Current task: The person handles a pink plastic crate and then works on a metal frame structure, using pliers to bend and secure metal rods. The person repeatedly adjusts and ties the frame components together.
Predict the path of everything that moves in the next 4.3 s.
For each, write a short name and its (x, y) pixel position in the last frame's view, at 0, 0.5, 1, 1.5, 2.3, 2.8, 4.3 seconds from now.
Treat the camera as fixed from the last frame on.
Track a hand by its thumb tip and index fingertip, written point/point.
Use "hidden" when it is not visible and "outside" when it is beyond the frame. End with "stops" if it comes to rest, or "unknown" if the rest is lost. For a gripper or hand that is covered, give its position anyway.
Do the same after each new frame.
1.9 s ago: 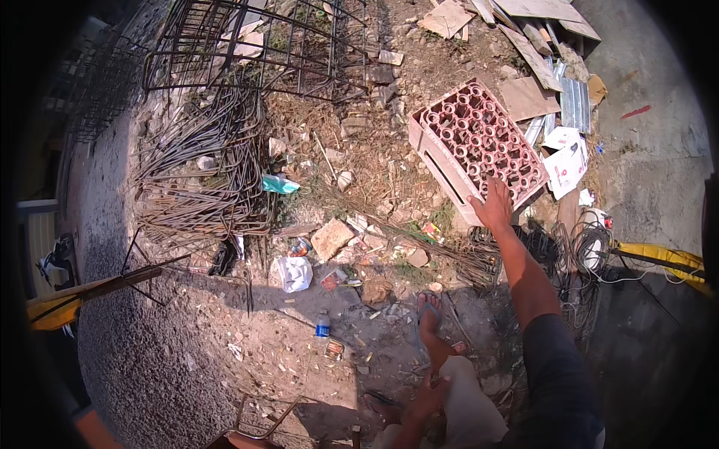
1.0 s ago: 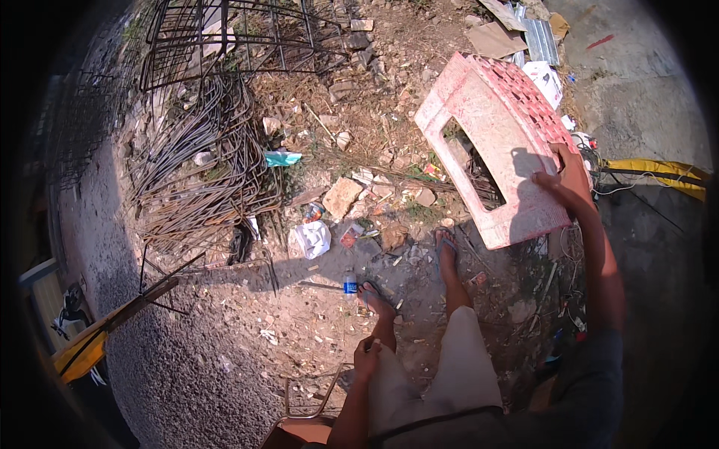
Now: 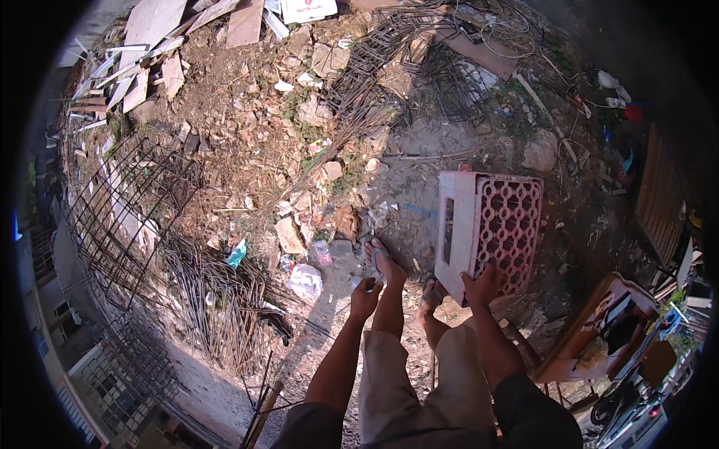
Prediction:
pink plastic crate: (491, 236) (468, 225) (466, 218) (473, 217) (473, 217) (473, 229) (469, 226)
bundle of thin tie wire: (320, 163) (320, 163) (338, 187) (397, 204) (390, 54) stops
left hand: (380, 283)/(371, 279) (331, 176)/(317, 161) (335, 187)/(329, 186) (387, 202)/(391, 188) (519, 149)/(524, 112) (461, 247)/(458, 216) (446, 268)/(431, 265)
right hand: (464, 275)/(488, 265) (428, 263)/(449, 255) (425, 260)/(445, 250) (397, 195)/(396, 178) (558, 175)/(563, 161) (518, 238)/(519, 234) (496, 233)/(500, 230)

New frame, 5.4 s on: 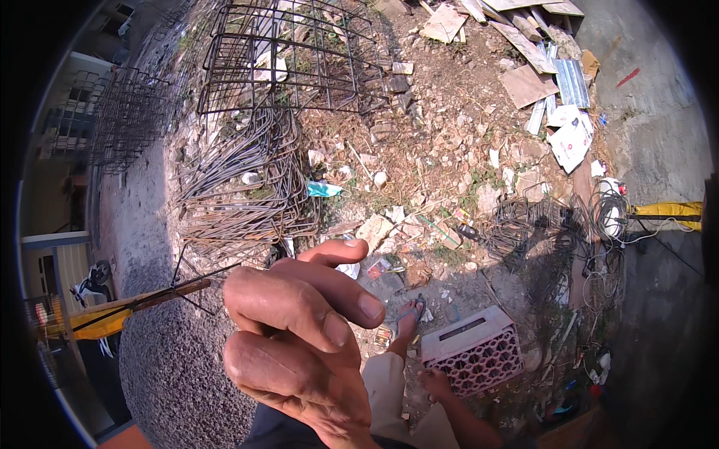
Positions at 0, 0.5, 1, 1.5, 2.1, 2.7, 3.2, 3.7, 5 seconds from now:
orange-handled pliers: hidden hidden hidden (481, 380) (481, 380) (481, 380) (481, 380) (477, 386) (585, 397)
left hand: outside/(327, 379) (489, 387)/(441, 302) (503, 421)/(509, 404) outside outside outside (485, 436)/(484, 422) (473, 413)/(472, 406) (454, 418)/(449, 413)
right hand: (419, 374)/(422, 374) (445, 399)/(444, 399) (440, 373)/(441, 366) (414, 405)/(411, 404) (401, 426)/(396, 424) (447, 399)/(442, 395) (476, 377)/(467, 378) (478, 376)/(468, 377) (588, 386)/(584, 383)

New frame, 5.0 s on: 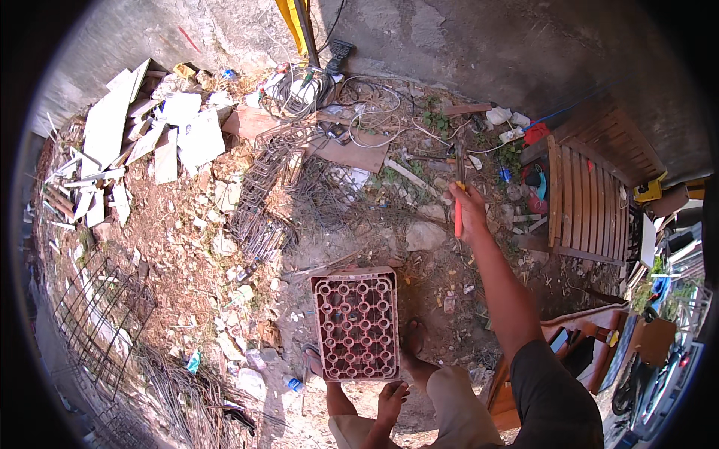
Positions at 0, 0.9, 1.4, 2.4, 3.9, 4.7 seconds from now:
orange-handled pliers: (460, 196) (187, 372) (174, 336) (97, 298) (54, 293) (57, 264)
rebar cage frame: (101, 326) (101, 326) (101, 326) (98, 327) (90, 299) (96, 267)
left hand: (404, 385)/(403, 382) (190, 405)/(196, 403) (114, 389)/(117, 388) (81, 345)/(87, 356) (60, 277)/(62, 287) (87, 316)/(96, 331)
right hand: (452, 182)/(451, 186) (210, 369)/(210, 362) (197, 341)/(202, 344) (111, 299)/(114, 301) (60, 293)/(61, 284) (63, 267)/(67, 254)

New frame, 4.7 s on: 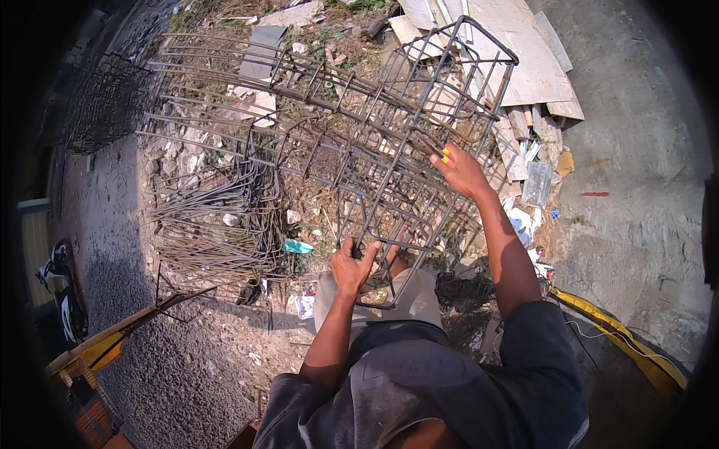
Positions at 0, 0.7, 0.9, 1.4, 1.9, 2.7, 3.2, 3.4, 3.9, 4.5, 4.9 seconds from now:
orange-handled pliers: (444, 155) (442, 282) (443, 296) (431, 318) (431, 356) (398, 281) (397, 287) (407, 314) (421, 312) (413, 299) (400, 329)
rebar cage frame: (404, 157) (422, 218) (421, 230) (417, 243) (404, 276) (375, 248) (368, 257) (378, 279) (376, 286) (376, 278) (366, 296)
left hand: (378, 244)/(358, 255) (354, 294)/(335, 279) (364, 305)/(346, 291) (369, 315)/(372, 319) (372, 362)/(377, 366) (305, 296)/(316, 302) (292, 358)/(274, 358) (284, 357)/(269, 354) (261, 359)/(273, 361) (267, 351)/(275, 356) (255, 366)/(263, 368)
right hand: (432, 159)/(448, 158) (436, 272)/(434, 279) (439, 284)/(438, 287) (434, 307)/(429, 310) (437, 345)/(433, 342) (386, 283)/(396, 284) (384, 285)/(391, 292) (394, 310)/(401, 316) (407, 312)/(409, 309) (400, 293)/(407, 302) (387, 327)/(396, 330)

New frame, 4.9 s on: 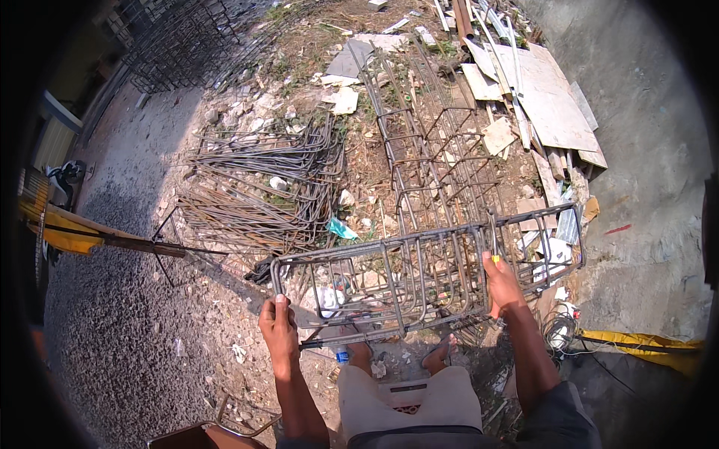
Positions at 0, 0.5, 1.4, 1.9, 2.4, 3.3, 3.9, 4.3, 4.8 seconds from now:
orange-handled pliers: (495, 263) (465, 240) (470, 239) (466, 243) (534, 326) (402, 325) (398, 327) (413, 334) (413, 334)
rebar cage frame: (429, 267) (413, 247) (399, 247) (410, 258) (422, 254) (406, 278) (418, 289) (410, 238) (403, 223)
left hand: (279, 295)/(287, 306) (271, 269)/(277, 284) (285, 271)/(280, 280) (281, 265)/(260, 278) (286, 259)/(259, 263) (315, 294)/(283, 277) (350, 321)/(344, 316) (347, 267)/(326, 255) (327, 256)/(299, 247)
right hand: (485, 254)/(485, 273) (453, 235)/(454, 250) (456, 235)/(454, 245) (457, 231)/(448, 230) (536, 320)/(538, 307) (395, 321)/(398, 324) (391, 328)/(401, 320) (451, 327)/(455, 315) (467, 365)/(468, 362)

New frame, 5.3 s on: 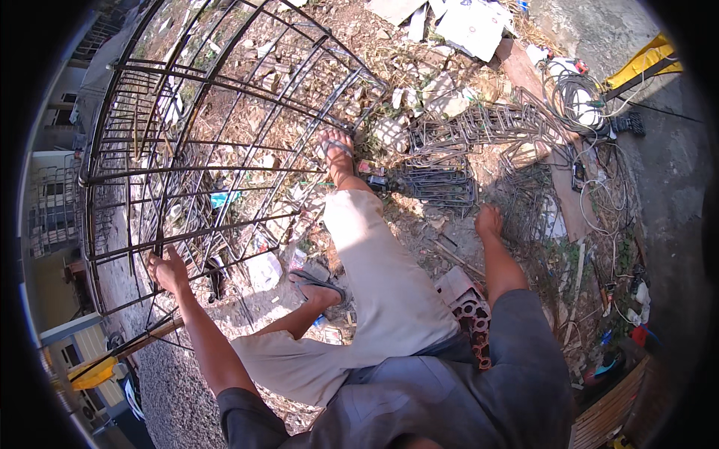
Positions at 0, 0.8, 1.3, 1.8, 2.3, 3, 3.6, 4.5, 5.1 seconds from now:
rebar cage frame: (213, 163) (213, 152) (220, 138) (214, 143) (218, 144) (202, 146) (179, 173) (201, 127) (216, 123)
bundle of thin tie wire: (489, 137) (482, 141) (495, 135) (495, 135) (495, 135) (538, 138) (382, 173) (394, 143) (473, 23)
left hand: (169, 245)/(147, 253) (180, 238)/(156, 250) (176, 241)/(150, 253) (167, 238)/(140, 242) (164, 230)/(139, 238) (188, 241)/(160, 248) (172, 237)/(150, 236) (146, 207)/(136, 209) (152, 213)/(141, 216)
right hand: (481, 214)/(481, 206) (454, 154)/(452, 148) (458, 185)/(470, 164) (509, 261)/(543, 229) (530, 246)/(541, 227) (574, 178)/(580, 177) (344, 206)/(342, 193) (397, 160)/(378, 142) (458, 48)/(481, 45)

